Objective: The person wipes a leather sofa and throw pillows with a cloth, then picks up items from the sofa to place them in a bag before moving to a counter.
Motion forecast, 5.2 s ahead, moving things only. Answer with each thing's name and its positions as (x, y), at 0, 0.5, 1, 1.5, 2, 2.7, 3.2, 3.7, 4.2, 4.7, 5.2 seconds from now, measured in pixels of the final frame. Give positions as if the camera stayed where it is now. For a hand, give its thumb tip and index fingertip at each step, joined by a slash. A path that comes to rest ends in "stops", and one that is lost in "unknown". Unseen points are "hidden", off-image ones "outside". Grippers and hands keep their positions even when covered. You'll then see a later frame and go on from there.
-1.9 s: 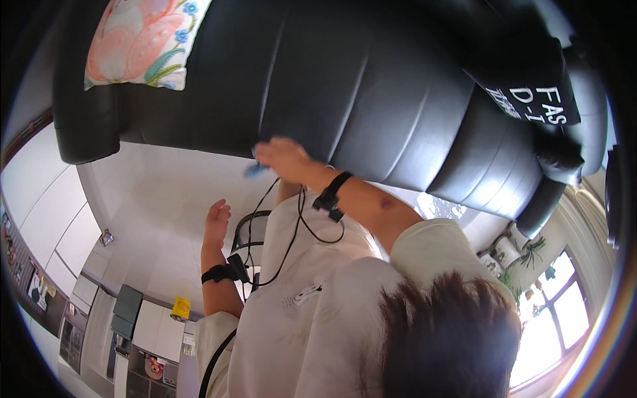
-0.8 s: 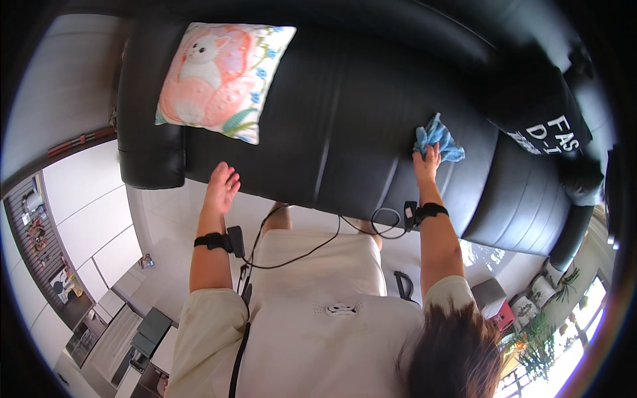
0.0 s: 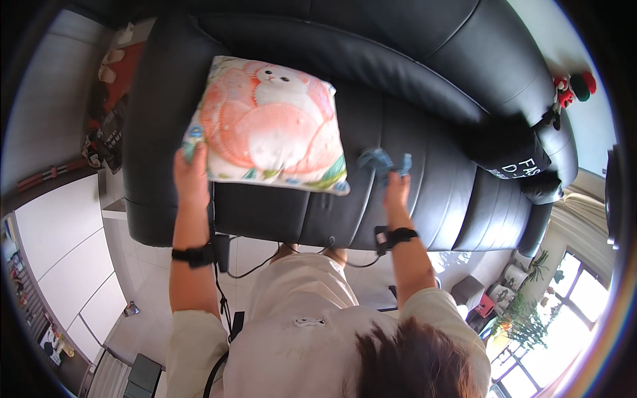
blue cleaning cloth: (383, 162) (394, 100) (248, 69) (268, 96) (311, 229) (366, 212) (469, 133) (429, 83) (415, 167) (482, 220) hidden
pink and white cat-print pillow: (269, 126) (211, 154) (217, 157) (217, 161) (223, 147) (291, 221) (365, 100) (362, 81) stops
left hand: (197, 145)/(196, 145) (138, 180)/(139, 182) (139, 178)/(141, 179) (140, 175)/(140, 176) (153, 173)/(149, 179) (194, 290)/(189, 284) (240, 152)/(232, 139) (205, 236)/(206, 225) (158, 273)/(163, 261) (136, 247)/(140, 236) (96, 246)/(100, 227)
right hand: (391, 170)/(393, 169) (366, 94)/(377, 93) (252, 92)/(251, 82) (280, 146)/(275, 135) (307, 228)/(310, 216) (380, 177)/(347, 185) (471, 112)/(468, 106) (432, 69)/(434, 66) (451, 151)/(438, 152) (512, 242)/(518, 221) unknown

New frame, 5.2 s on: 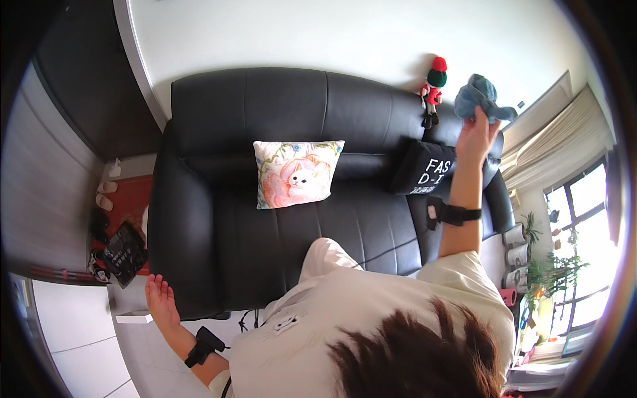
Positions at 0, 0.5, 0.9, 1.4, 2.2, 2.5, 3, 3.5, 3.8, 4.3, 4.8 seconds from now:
blue cleaning cloth: (481, 99) (359, 75) (387, 97) (251, 95) (227, 75) (227, 81) (338, 85) (163, 113) (170, 124) (217, 168) (287, 245)
left hand: (149, 283)/(151, 275) (185, 291)/(184, 287) (210, 266)/(209, 264) (222, 245)/(220, 243) (244, 360)/(239, 359) (243, 351)/(239, 349) (227, 329)/(224, 327) (300, 372)/(297, 375) (282, 356)/(279, 356) (264, 363)/(263, 360) (192, 347)/(193, 341)
right hand: (474, 109)/(488, 103) (384, 79)/(392, 76) (368, 83)/(373, 82) (261, 111)/(256, 106) (216, 91)/(212, 85) (231, 97)/(222, 92) (310, 79)/(315, 70) (171, 128)/(168, 127) (174, 129)/(171, 127) (215, 172)/(214, 173) (289, 220)/(286, 214)

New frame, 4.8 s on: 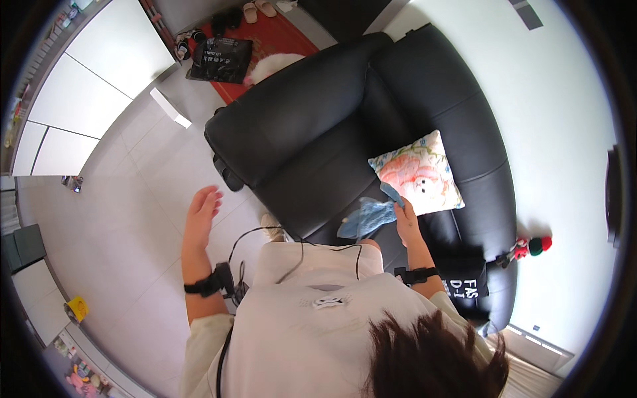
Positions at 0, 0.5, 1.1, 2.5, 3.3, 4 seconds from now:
blue cleaning cloth: (369, 215) (381, 227) (300, 216) (275, 142) (310, 97) (374, 55)
left hand: (211, 194)/(215, 189) (147, 205)/(151, 194) (82, 195)/(88, 188) (131, 18)/(138, 19) outside outside
right hand: (395, 205)/(396, 197) (393, 240)/(396, 229) (315, 214)/(321, 201) (260, 149)/(283, 160) (310, 89)/(322, 93) (375, 45)/(378, 47)

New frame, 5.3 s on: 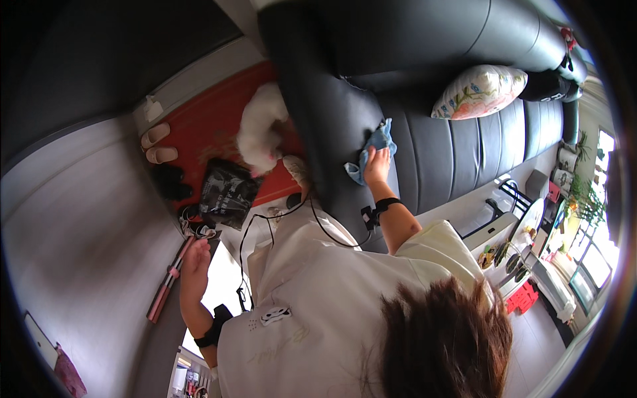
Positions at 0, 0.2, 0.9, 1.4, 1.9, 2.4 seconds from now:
blue cleaning cloth: (372, 151) (388, 120) (398, 178) (346, 136) (381, 216) (366, 172)
left hand: (206, 250)/(205, 241) (211, 242)/(210, 233) (228, 235)/(226, 223) (230, 262)/(227, 250) (216, 321)/(212, 313) (233, 351)/(230, 345)
right hand: (374, 142)/(381, 140) (402, 100)/(404, 102) (404, 170)/(404, 160) (355, 157)/(334, 143) (380, 229)/(369, 220) (379, 183)/(373, 168)

